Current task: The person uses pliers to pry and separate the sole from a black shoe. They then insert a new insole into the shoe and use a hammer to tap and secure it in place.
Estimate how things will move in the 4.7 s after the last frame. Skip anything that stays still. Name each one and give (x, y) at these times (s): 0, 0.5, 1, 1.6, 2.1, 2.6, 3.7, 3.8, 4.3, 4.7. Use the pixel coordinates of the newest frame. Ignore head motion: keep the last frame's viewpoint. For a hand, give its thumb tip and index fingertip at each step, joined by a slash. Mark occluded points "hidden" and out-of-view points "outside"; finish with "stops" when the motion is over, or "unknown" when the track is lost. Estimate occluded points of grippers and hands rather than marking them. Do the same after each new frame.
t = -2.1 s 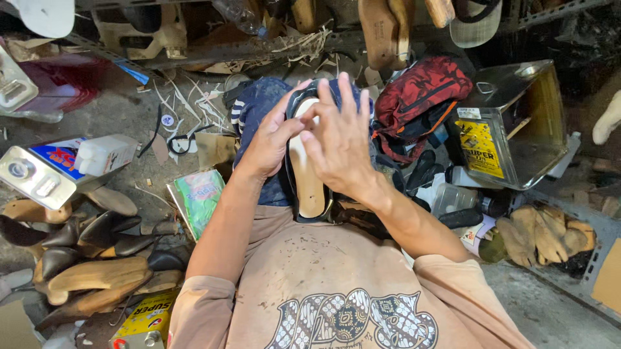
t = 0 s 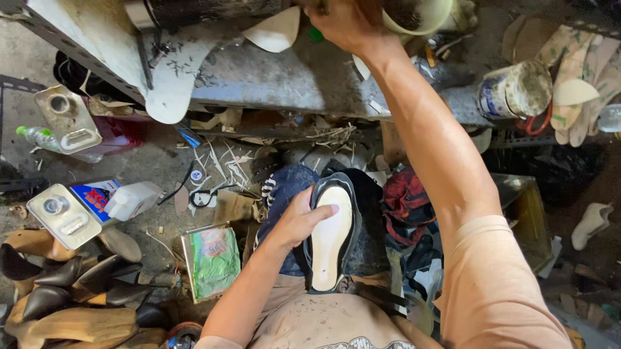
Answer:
left hand: (337, 212)/(338, 198) (337, 211)/(338, 196) (335, 213)/(335, 183) (341, 215)/(342, 184) (343, 215)/(344, 185) (343, 214)/(344, 186) (292, 187)/(341, 177) (293, 189)/(342, 179) (297, 188)/(343, 178) (341, 216)/(343, 192)

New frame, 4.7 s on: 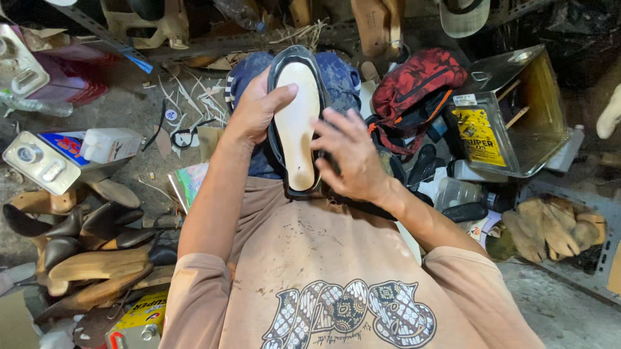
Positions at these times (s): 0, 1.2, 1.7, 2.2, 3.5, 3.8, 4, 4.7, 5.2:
black shoe on a wooden last: (297, 121) (286, 108) (287, 114) (273, 95) (294, 100) (288, 98) (290, 98) (286, 96) (284, 98)
left hand: (296, 94)/(299, 72) (275, 78)/(270, 73) (272, 78)/(268, 75) (242, 84)/(232, 42) (215, 126)/(213, 133) (209, 121)/(209, 128) (210, 116)/(207, 114) (212, 125)/(206, 123) (207, 129)/(206, 132)
right hand: (321, 167)/(312, 154) (309, 191)/(313, 175) (292, 195)/(291, 199) (349, 140)/(315, 143) (344, 124)/(350, 72) (355, 115)/(354, 77) (353, 113)/(354, 85) (350, 110)/(349, 79) (348, 108)/(347, 78)

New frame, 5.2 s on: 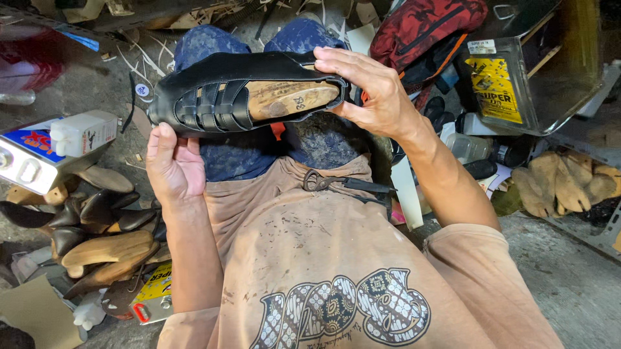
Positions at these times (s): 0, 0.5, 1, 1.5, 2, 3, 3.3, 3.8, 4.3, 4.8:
black shoe on a wooden last: (247, 93) (255, 92) (256, 95) (258, 91) (253, 93) (252, 96) (265, 90) (267, 133) (305, 176) (250, 227)
left hand: (167, 133)/(166, 135) (178, 130)/(169, 119) (183, 120)/(186, 120) (185, 117)/(184, 123) (171, 125)/(174, 122) (176, 122)/(176, 124) (189, 127)/(192, 131) (217, 188)/(198, 159) (308, 193)/(317, 142) (263, 246)/(251, 175)
right hand: (323, 106)/(319, 69) (327, 110)/(325, 72) (325, 110)/(327, 72) (329, 111)/(330, 69) (380, 61)/(374, 38) (341, 96)/(331, 86) (248, 164)/(235, 144) (222, 184)/(204, 160) (296, 188)/(276, 150) (328, 233)/(329, 123)

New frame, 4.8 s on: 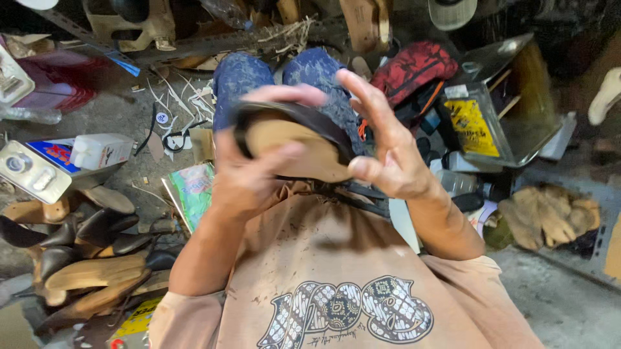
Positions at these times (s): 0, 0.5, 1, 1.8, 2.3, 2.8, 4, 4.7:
black shoe on a wooden last: (293, 141) (207, 139) (235, 134) (259, 143) (264, 147) (225, 145) (193, 100) (204, 130)
metal pliers with black handles: (359, 199) (359, 199) (359, 199) (338, 195) (347, 206) (307, 185) (289, 138) (296, 166)
left hand: (303, 152)/(297, 99) (132, 172)/(40, 117) (220, 153)/(181, 113) (285, 168)/(289, 134) (276, 179)/(304, 145) (248, 165)/(245, 126) (190, 128)/(209, 67) (221, 135)/(215, 95)
right hand: (350, 165)/(349, 85) (311, 159)/(312, 105) (330, 179)/(338, 146) (343, 223)/(332, 209) (354, 235)/(341, 231) (298, 207)/(304, 211) (276, 156)/(285, 165) (286, 183)/(289, 186)

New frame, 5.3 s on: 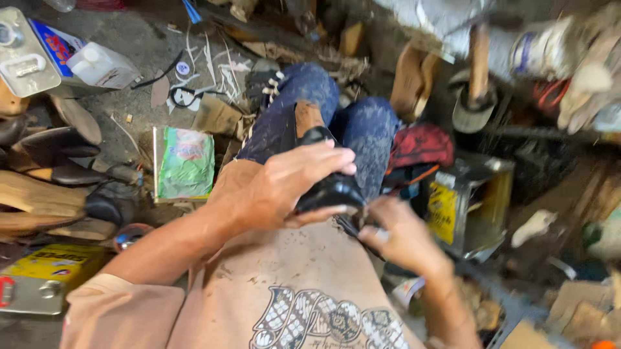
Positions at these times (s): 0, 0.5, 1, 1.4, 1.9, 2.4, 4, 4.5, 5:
black shoe on a wooden last: (322, 165) (327, 174) (361, 145) (340, 150) (340, 149) (340, 149) (331, 155) (330, 150) (331, 146)
metal pliers with black handles: (351, 225) (368, 230) stops
hammer with wooden handle: (478, 53) (488, 68) (496, 80) (414, 153) (399, 153) (402, 151) (373, 197) stops
left hand: (343, 210)/(347, 166) (327, 235)/(344, 225) (372, 141)/(377, 131) (358, 112)/(365, 104) (352, 115)/(366, 105) (351, 117)/(365, 107) (346, 117)/(353, 110) (348, 117)/(355, 106) (348, 123)/(358, 104)

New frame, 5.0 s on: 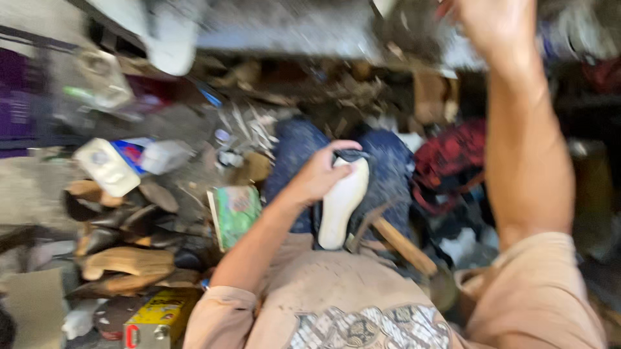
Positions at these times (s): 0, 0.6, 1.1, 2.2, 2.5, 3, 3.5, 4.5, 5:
black shoe on a wooden last: (342, 201) (343, 209) (343, 208) (342, 210) (347, 209) (347, 210) (343, 213) (325, 192) (317, 181)
metal pliers with black handles: (394, 278) (394, 278) (394, 278) (394, 278) (394, 278) (394, 278) (394, 278) (393, 244) (393, 237)
hammer with wooden handle: (393, 238) (393, 238) (393, 238) (419, 205) (405, 206) (392, 184) hidden hidden hidden
left hand: (353, 176)/(360, 155) (356, 189)/(364, 158) (354, 187)/(364, 158) (354, 191)/(364, 162) (351, 192)/(364, 163) (356, 191)/(362, 160) (309, 228)/(326, 179) (308, 200)/(348, 184) (299, 181)/(332, 164)
right hand: (428, 24)/(430, 40) (364, 172)/(366, 174) (358, 173)/(362, 172) (396, 208)/(392, 200) (385, 208)/(389, 201) (383, 194)/(386, 196) unknown

